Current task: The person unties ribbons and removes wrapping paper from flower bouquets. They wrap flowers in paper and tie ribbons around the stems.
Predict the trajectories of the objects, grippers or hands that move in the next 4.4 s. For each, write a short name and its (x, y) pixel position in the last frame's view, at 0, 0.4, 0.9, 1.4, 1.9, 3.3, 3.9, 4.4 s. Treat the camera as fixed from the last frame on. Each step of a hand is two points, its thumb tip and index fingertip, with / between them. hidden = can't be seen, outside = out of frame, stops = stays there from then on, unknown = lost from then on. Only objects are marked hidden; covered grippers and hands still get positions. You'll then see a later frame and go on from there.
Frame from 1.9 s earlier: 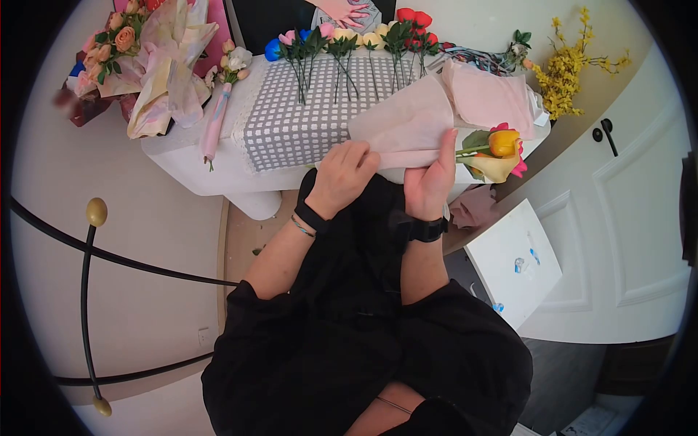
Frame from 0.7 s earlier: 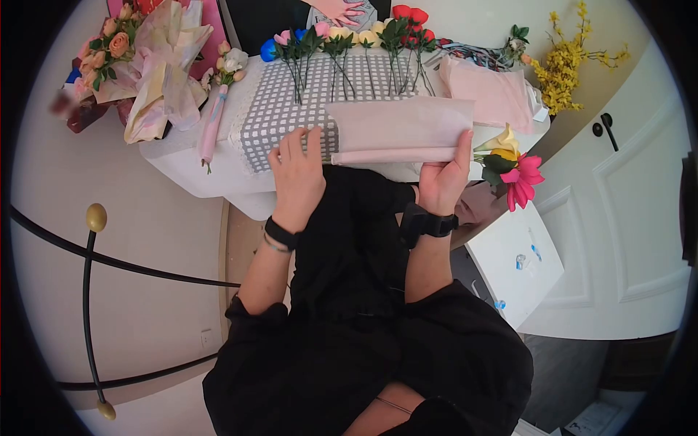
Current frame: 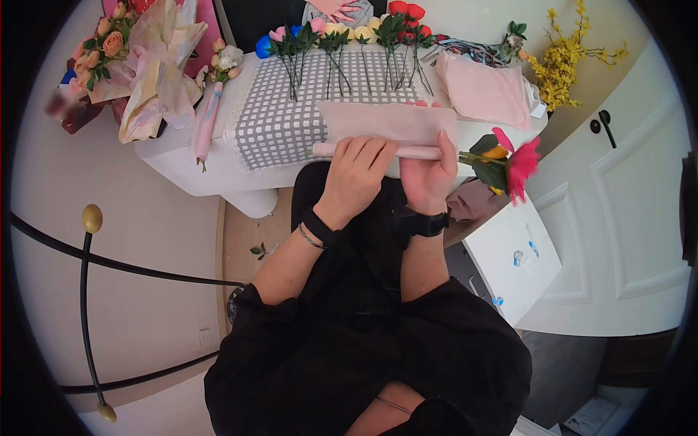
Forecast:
bunch of pink, yellow and cream artificial flowers: (497, 163) (492, 150) (487, 135) (483, 143) (478, 157) (486, 160) (485, 152) (499, 154)
pink wrapping paper sheet: (387, 133) (383, 146) (380, 148) (375, 152) (376, 146) (370, 149) (372, 150) (383, 156)
left hand: (380, 161)/(389, 146) (381, 167)/(383, 156) (379, 166)/(374, 159) (361, 167)/(355, 160) (375, 163)/(379, 151) (351, 161)/(350, 151) (378, 161)/(391, 144) (355, 159)/(367, 143)
right hand: (452, 129)/(436, 111) (452, 131)/(432, 114) (445, 125)/(429, 115) (446, 133)/(413, 115) (452, 132)/(423, 117) (455, 131)/(418, 124) (441, 128)/(423, 117) (474, 139)/(449, 141)

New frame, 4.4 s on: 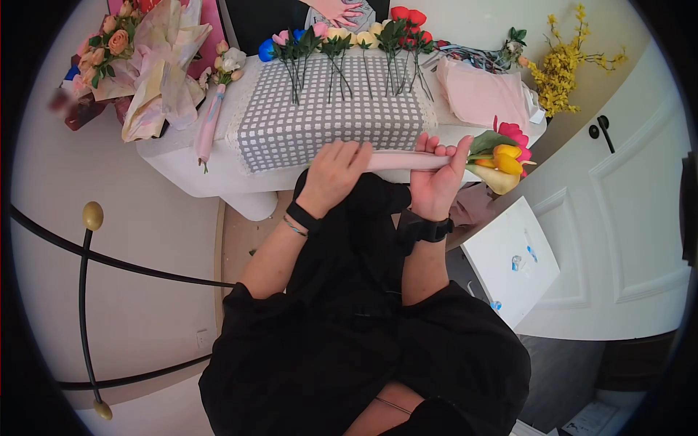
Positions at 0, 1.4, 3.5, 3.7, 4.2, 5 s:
bunch of pink, yellow and cream artificial flowers: (497, 159) (394, 99) (333, 30) stops
pink wrapping paper sheet: (384, 160) (366, 191) (343, 102) stops
left hand: (355, 162)/(368, 147) (371, 183)/(375, 180) (341, 83)/(348, 88) stops
right hand: (473, 144)/(449, 146) (372, 150)/(360, 148) (460, 65)/(462, 68) (468, 56)/(465, 58) (454, 59)/(458, 60) (463, 41)/(465, 45)

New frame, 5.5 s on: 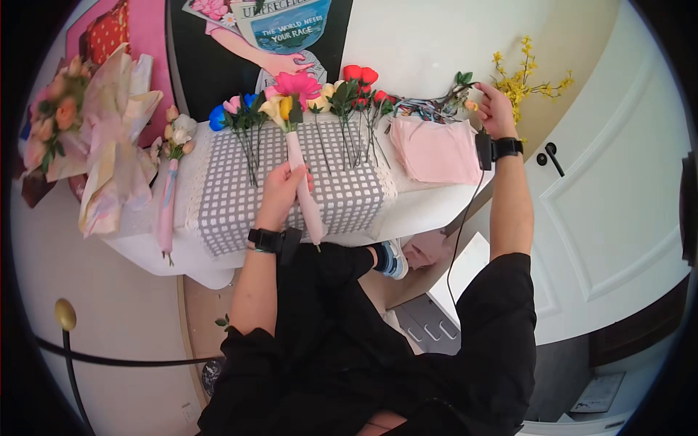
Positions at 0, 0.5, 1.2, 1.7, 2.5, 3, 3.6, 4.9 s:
bunch of pink, yellow and cream artificial flowers: (289, 101) (354, 140) (378, 176) (426, 206) (419, 223) (422, 217) (451, 278) (383, 190)
pink wrapping paper sheet: (304, 190) (324, 202) (327, 222) (359, 233) (349, 246) (346, 256) (356, 294) (331, 257)
thin brown ribbon: (456, 92) (414, 130) (323, 219) (348, 229) (351, 245) (351, 250) (359, 287) (333, 242)
left hand: (302, 168)/(307, 170) (318, 215)/(317, 201) (323, 232)/(327, 219) (341, 245)/(348, 228) (337, 251)/(345, 236) (347, 261)/(349, 241) (360, 299)/(356, 246) (335, 240)/(335, 221)
right hand: (481, 86)/(476, 88) (377, 160)/(374, 156) (364, 239)/(363, 234) (369, 234)/(359, 231) (365, 247)/(355, 255) (366, 254)/(364, 249) (365, 280)/(349, 266) (337, 234)/(326, 208)

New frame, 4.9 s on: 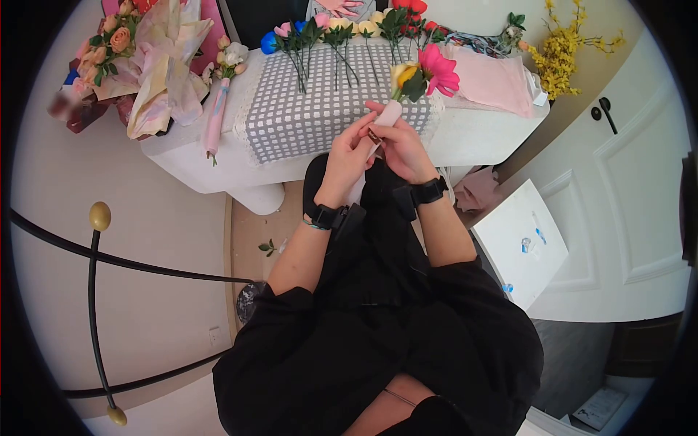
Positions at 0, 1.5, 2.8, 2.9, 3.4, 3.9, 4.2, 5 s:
bunch of pink, yellow and cream artificial flowers: (420, 77) (361, 47) (368, 51) stops
pink wrapping paper sheet: (370, 149) (350, 101) (349, 111) stops
thin brown ribbon: (373, 137) (347, 85) (365, 82) (366, 82) (368, 87) (368, 87) (366, 87) (356, 84)
left hand: (375, 134)/(377, 117) (333, 81)/(333, 87) (357, 80)/(359, 80) (359, 81)/(360, 81) (365, 89)/(365, 84) (365, 85)/(362, 88) (359, 77)/(358, 87) (356, 75)/(356, 86)
right hand: (377, 127)/(368, 106) (356, 86)/(362, 88) (367, 91)/(358, 87) (369, 89)/(362, 88) (373, 80)/(369, 88) (374, 82)/(370, 88) (369, 79)/(363, 83) (360, 82)/(356, 86)

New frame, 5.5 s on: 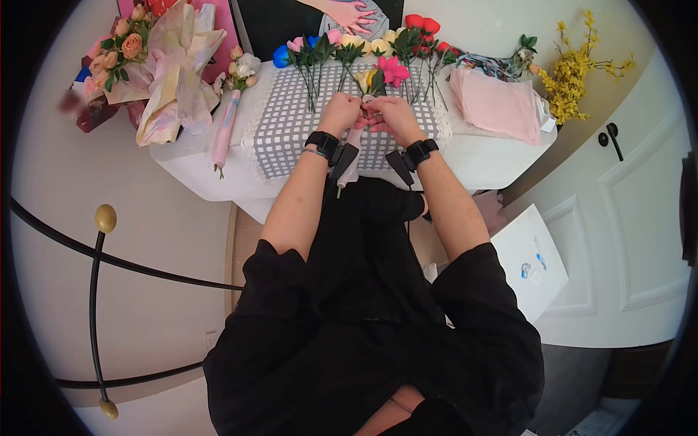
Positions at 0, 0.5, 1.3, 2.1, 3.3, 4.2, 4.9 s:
left hand: (361, 100)/(364, 108) (359, 99)/(361, 104) (365, 110)/(369, 98) (368, 112)/(358, 113) (347, 111)/(352, 111) (340, 114)/(341, 117) (347, 112)/(345, 116)
right hand: (370, 104)/(364, 108) (369, 105)/(363, 106) (376, 102)/(370, 103) (374, 103)/(368, 107) (374, 104)/(370, 114) (386, 105)/(386, 116) (385, 103)/(382, 113)

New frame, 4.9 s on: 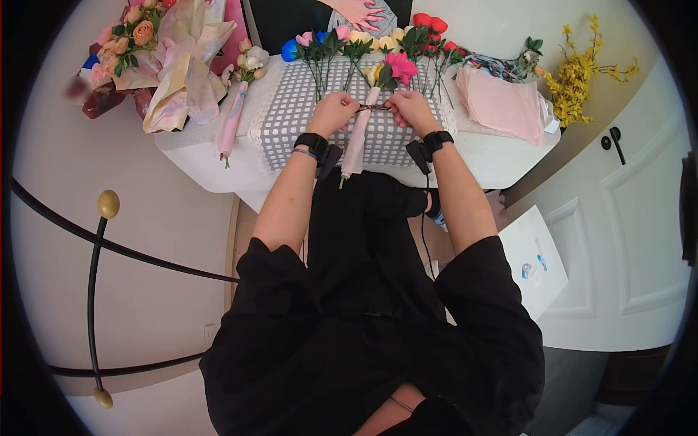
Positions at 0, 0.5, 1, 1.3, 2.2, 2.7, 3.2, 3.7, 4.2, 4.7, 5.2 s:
bunch of pink, yellow and cream artificial flowers: (389, 73) (389, 73) (389, 72) (390, 57) (268, 50) stops
pink wrapping paper sheet: (359, 132) (359, 132) (360, 128) (356, 113) (254, 94) (256, 102) stops
pink wrapping paper sheet: (503, 105) (503, 105) (503, 105) (503, 105) (503, 105) (503, 105) (501, 103) (441, 110) (379, 123) (377, 125) (382, 131)
left hand: (354, 106)/(352, 110) (349, 107)/(348, 109) (359, 133)/(342, 134) (356, 135)/(354, 140) (259, 101)/(249, 102) (318, 90)/(307, 92) (321, 92)/(314, 100) (320, 90)/(314, 100) (328, 102)/(321, 109) (328, 86)/(314, 99) (325, 76)/(316, 78)
right hand: (392, 98)/(389, 108) (398, 100)/(395, 109) (401, 94)/(397, 99) (402, 93)/(399, 98) (401, 96)/(394, 99) (401, 97)/(395, 100) (476, 109)/(482, 101) (401, 114)/(398, 107) (350, 136)/(352, 127) (427, 138)/(430, 133) (426, 149)/(425, 143)

